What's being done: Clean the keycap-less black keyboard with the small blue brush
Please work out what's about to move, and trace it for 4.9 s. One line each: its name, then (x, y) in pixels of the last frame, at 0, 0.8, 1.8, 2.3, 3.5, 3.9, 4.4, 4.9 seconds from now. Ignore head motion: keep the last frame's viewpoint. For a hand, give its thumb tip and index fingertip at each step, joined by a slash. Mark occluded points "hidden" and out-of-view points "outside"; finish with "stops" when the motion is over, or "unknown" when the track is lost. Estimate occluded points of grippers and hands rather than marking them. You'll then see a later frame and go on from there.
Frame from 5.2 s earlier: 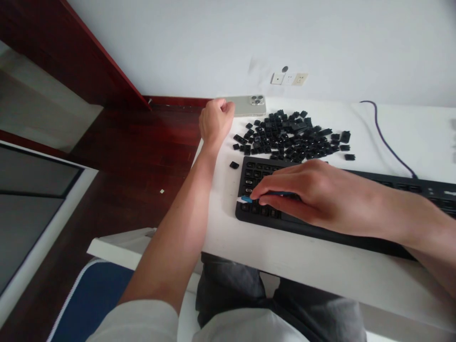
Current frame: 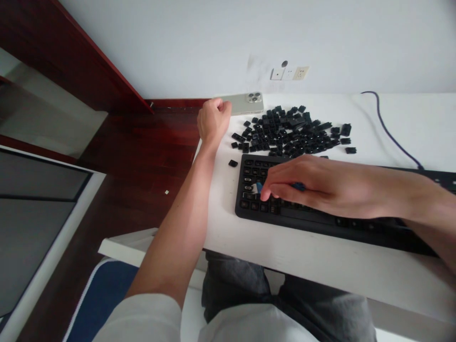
small blue brush: (272, 187) (273, 199) (271, 177) (267, 187) (262, 174) (274, 166) (264, 166) (266, 162)
right hand: (272, 190)/(270, 204) (267, 204)/(282, 219) (272, 178)/(263, 183) (272, 183)/(273, 191) (273, 175)/(260, 180) (275, 167)/(266, 174) (272, 166)/(259, 171) (273, 158)/(262, 163)

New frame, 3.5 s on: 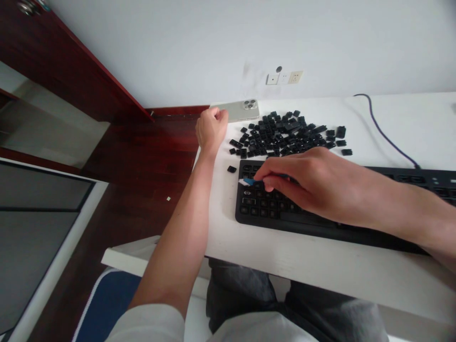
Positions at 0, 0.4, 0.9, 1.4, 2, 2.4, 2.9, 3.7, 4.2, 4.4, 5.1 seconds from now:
small blue brush: (259, 181) (271, 172) (261, 172) (262, 168) (273, 162) (272, 159) (269, 163) (285, 168) (278, 166) (277, 169) (281, 182)
right hand: (270, 180)/(258, 186) (272, 173)/(263, 180) (268, 172)/(256, 177) (270, 164)/(259, 169) (283, 155)/(273, 164) (279, 154)/(265, 163) (278, 158)/(262, 166) (288, 167)/(281, 176) (286, 162)/(274, 172) (286, 164)/(271, 172) (290, 177)/(278, 189)

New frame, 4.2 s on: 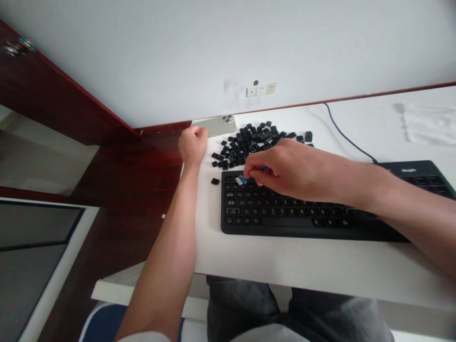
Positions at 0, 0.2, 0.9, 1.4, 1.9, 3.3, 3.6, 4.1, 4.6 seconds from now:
small blue brush: (252, 175) (253, 178) (256, 189) (259, 197) (258, 188) (272, 189) (271, 193) (264, 170) (259, 181)
right hand: (258, 171)/(250, 180) (259, 172)/(249, 180) (263, 184)/(255, 196) (262, 188)/(258, 200) (268, 183)/(260, 194) (276, 184)/(267, 195) (277, 188)/(271, 201) (274, 170)/(264, 180) (272, 172)/(259, 183)

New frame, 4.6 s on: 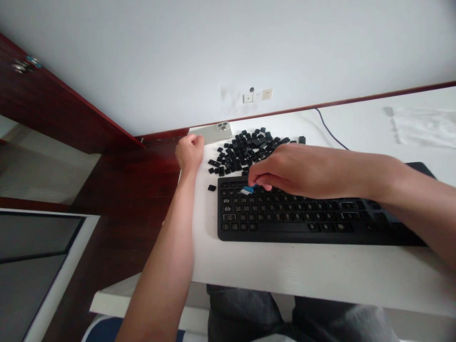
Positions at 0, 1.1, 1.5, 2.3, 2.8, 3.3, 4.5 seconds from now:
small blue brush: (254, 186) (259, 186) (261, 185) (262, 187) (256, 185) (255, 177) (256, 177)
right hand: (265, 177)/(254, 188) (271, 175)/(261, 186) (271, 176)/(262, 187) (270, 176)/(262, 187) (267, 179)/(266, 191) (255, 180)/(256, 193) (250, 181)/(275, 189)

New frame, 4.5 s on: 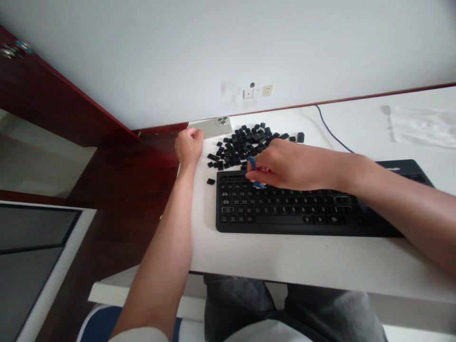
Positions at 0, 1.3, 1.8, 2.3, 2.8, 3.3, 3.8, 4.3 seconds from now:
small blue brush: (254, 172) (251, 174) (247, 173) (249, 178) (262, 175) (276, 198) (274, 197) (275, 191)
right hand: (248, 175)/(272, 184) (245, 174)/(253, 185) (242, 177)/(250, 185) (242, 180)/(254, 189) (257, 181)/(248, 185) (272, 199)/(258, 198) (271, 197)/(255, 198) (271, 193)/(262, 191)

